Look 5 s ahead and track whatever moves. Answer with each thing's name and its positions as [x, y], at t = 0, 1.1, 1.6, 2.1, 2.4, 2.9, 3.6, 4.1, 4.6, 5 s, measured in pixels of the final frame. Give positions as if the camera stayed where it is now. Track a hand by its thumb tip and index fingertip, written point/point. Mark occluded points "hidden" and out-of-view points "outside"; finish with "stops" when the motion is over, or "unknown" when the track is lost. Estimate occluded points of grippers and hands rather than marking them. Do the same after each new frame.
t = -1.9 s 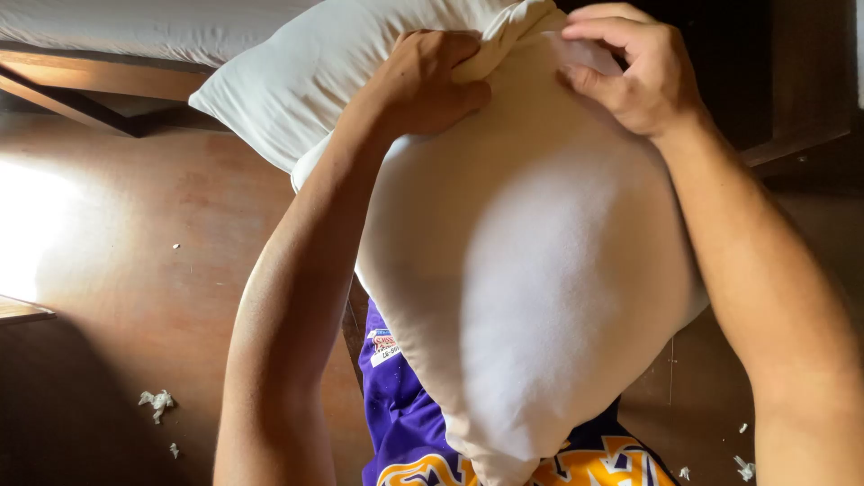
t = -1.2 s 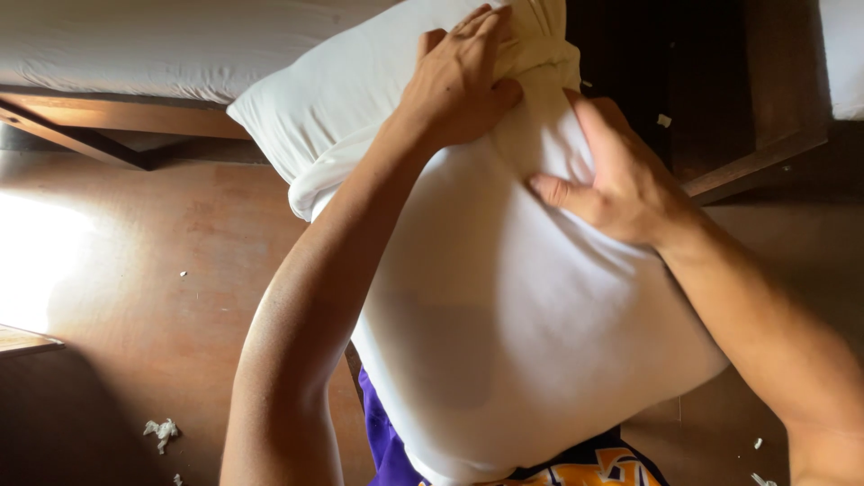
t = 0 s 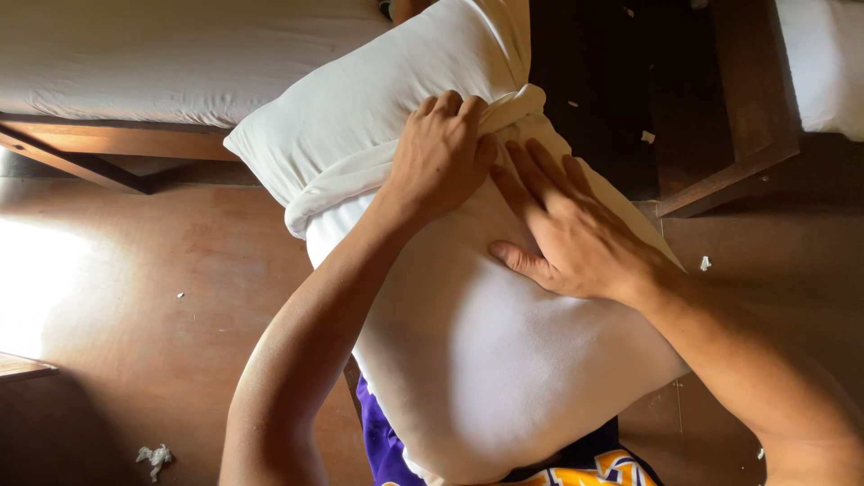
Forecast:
white pillow: [493, 257] [466, 268] [462, 268] [484, 266] [470, 266] [487, 249] [483, 250] [477, 259] [474, 256] [480, 262]
cream pillowcase: [385, 94] [365, 102] [366, 91] [368, 103] [367, 102] [366, 105] [365, 106] [358, 100] [366, 91] [370, 105]
left hand: [482, 143]/[476, 117] [443, 172]/[429, 160] [349, 186]/[339, 180] [379, 207]/[383, 199] [316, 213]/[304, 199] [375, 209]/[360, 196] [367, 226]/[357, 200] [366, 199]/[362, 153] [404, 161]/[373, 129] [444, 215]/[434, 183]
right hand: [486, 250]/[497, 174] [442, 254]/[445, 171] [438, 274]/[413, 194] [413, 275]/[456, 244] [418, 279]/[394, 203] [395, 297]/[455, 252] [396, 292]/[414, 221] [381, 301]/[385, 210] [382, 274]/[395, 198] [430, 235]/[424, 182]

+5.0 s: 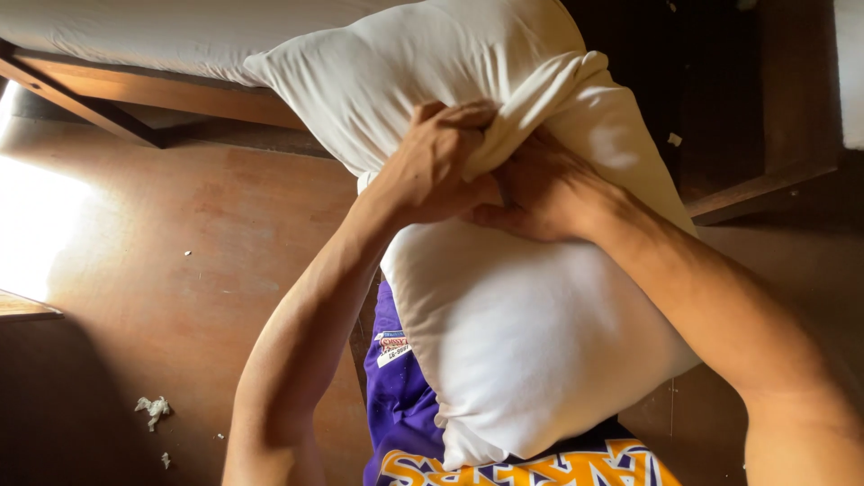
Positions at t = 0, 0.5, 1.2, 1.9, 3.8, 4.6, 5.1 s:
white pillow: [520, 243] [527, 240] [538, 235] [542, 238] [700, 130] [618, 230] [533, 235]
cream pillowcase: [432, 74] [428, 75] [425, 75] [433, 75] outside [500, 23] [420, 43]
left hand: [492, 191]/[484, 160] [500, 119]/[484, 105] [536, 126]/[529, 108] [545, 118]/[544, 87] outside [508, 137]/[466, 62] [406, 161]/[392, 151]
right hand: [474, 211]/[470, 159] [489, 220]/[514, 131] [548, 191]/[559, 125] [612, 143]/[601, 110] [797, 80]/[857, 169] [571, 224]/[593, 196] [415, 227]/[440, 157]

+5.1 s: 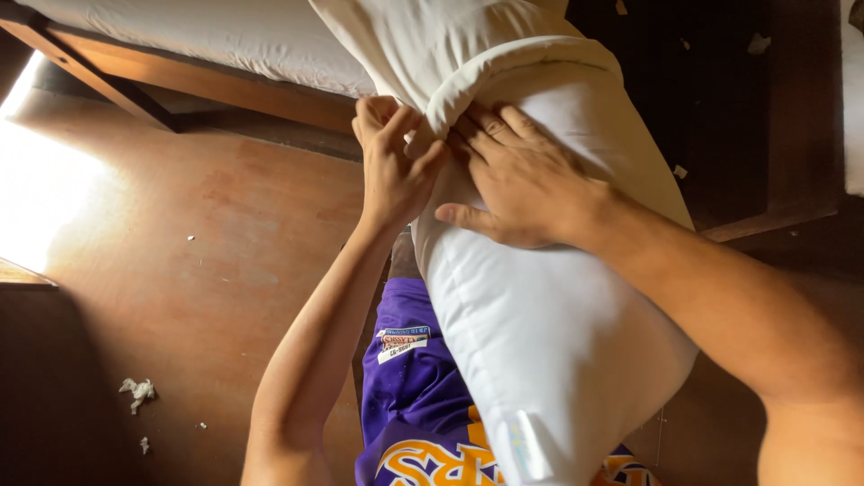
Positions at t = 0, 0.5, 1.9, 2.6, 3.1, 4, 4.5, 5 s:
white pillow: [553, 229] [536, 230] [548, 248] [548, 252] [544, 256] [550, 247] [540, 254] [531, 272]
cream pillowcase: [466, 34] [447, 44] [460, 74] [471, 83] [457, 86] [479, 74] [458, 77] [475, 95]
left hand: [438, 147]/[426, 135] [425, 143]/[422, 95] [483, 162]/[500, 125] [497, 166]/[516, 129] [534, 147]/[546, 132] [504, 155]/[517, 129] [545, 124]/[564, 57] [596, 170]/[615, 144]
right hand: [442, 210]/[470, 147] [418, 251]/[445, 194] [473, 232]/[488, 159] [492, 218]/[505, 143] [515, 200]/[528, 141] [633, 206]/[645, 149] [601, 232]/[620, 161] [554, 209]/[558, 175]

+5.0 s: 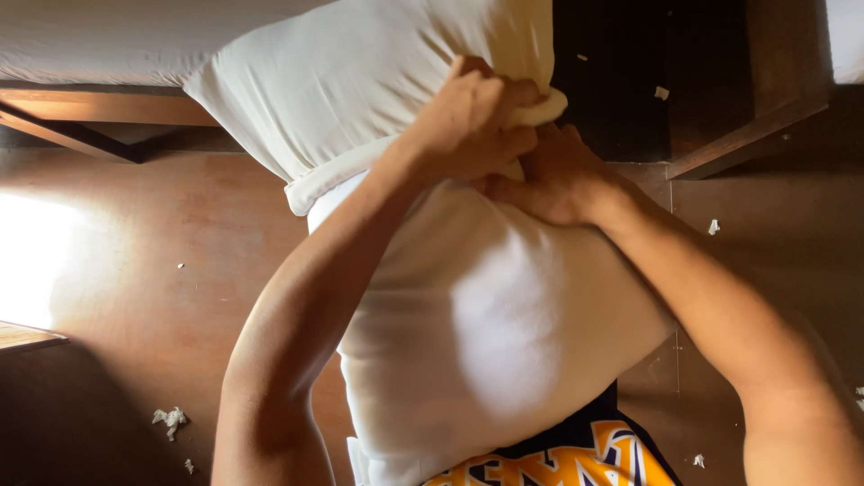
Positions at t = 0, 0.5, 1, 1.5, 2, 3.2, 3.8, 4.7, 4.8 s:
white pillow: [479, 257] [489, 251] [484, 253] [482, 234] [474, 238] [464, 250] [451, 255] [465, 250] [446, 253]
cream pillowcase: [371, 81] [371, 84] [365, 81] [339, 78] [351, 72] [359, 102] [360, 94] [341, 103] [347, 97]
left hand: [523, 135]/[539, 100] [505, 118]/[506, 70] [545, 116]/[525, 116] [458, 79]/[438, 66] [425, 123]/[436, 89] [383, 181]/[352, 162] [322, 185]/[331, 158] [331, 223]/[323, 203] [304, 226]/[302, 193]
right hand: [487, 186]/[490, 145] [560, 144]/[552, 100] [533, 146]/[518, 142] [505, 218]/[497, 128] [476, 203]/[480, 115] [432, 268]/[407, 195] [398, 257]/[383, 173] [381, 269]/[398, 224] [365, 288]/[341, 229]

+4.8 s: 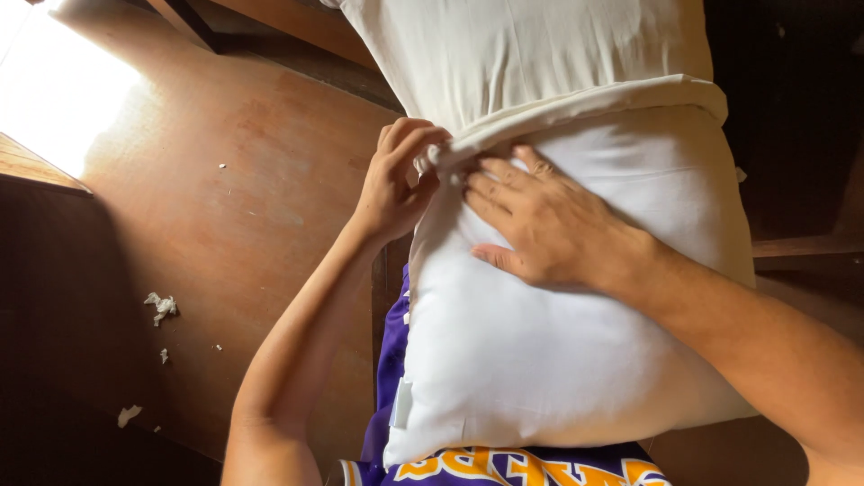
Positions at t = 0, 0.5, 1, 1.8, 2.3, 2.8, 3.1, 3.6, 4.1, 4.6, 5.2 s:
white pillow: [570, 250] [572, 251] [574, 259] [578, 269] [606, 264] [617, 269] [599, 267] [591, 273] [581, 267] [576, 273] [562, 281]
cream pillowcase: [540, 61] [540, 60] [538, 56] [562, 55] [544, 45] [525, 51] [522, 45] [521, 55] [517, 52] [513, 59] [532, 66]
left hand: [431, 174]/[450, 140] [467, 187]/[464, 139] [503, 192]/[525, 162] [588, 211]/[608, 180] [652, 113]/[632, 105] [662, 109]/[632, 101] [674, 95]/[655, 93] [691, 124]/[657, 118] [675, 112]/[649, 118] [684, 152]/[669, 149] [692, 152]/[667, 151]
right hand: [473, 256]/[466, 189] [476, 228]/[511, 202] [496, 245]/[535, 190] [547, 223]/[566, 173] [609, 247]/[655, 152] [634, 239]/[668, 148] [682, 209]/[702, 152] [664, 194]/[660, 148] [711, 183]/[699, 140] [672, 194]/[660, 158] [691, 260]/[657, 242]

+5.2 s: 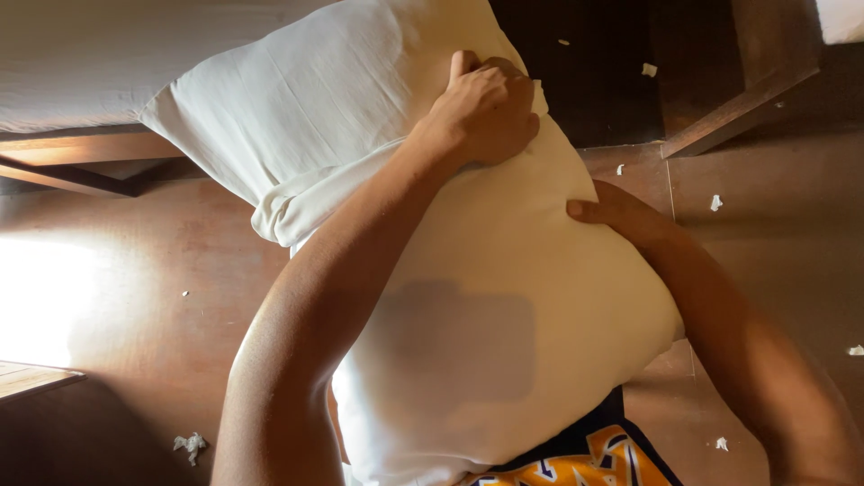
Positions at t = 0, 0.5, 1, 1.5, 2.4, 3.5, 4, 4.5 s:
white pillow: [479, 277] [514, 250] [630, 158] [526, 237] [444, 244] [414, 253] [422, 257] [447, 253]
cream pillowcase: [337, 108] [319, 80] [328, 58] [338, 35] [245, 116] [227, 95] [241, 113] [279, 112]
left hand: [523, 116]/[504, 123] [508, 52]/[514, 12] outside [409, 133]/[342, 99] [241, 219]/[266, 243] [312, 131]/[285, 125] [358, 122]/[325, 117] [419, 141]/[393, 144]
right hand: [576, 212]/[554, 199] [585, 174]/[607, 134] outside [455, 243]/[469, 227] [316, 288]/[335, 227] [334, 313]/[322, 190] [344, 289]/[336, 189] [394, 231]/[392, 164]

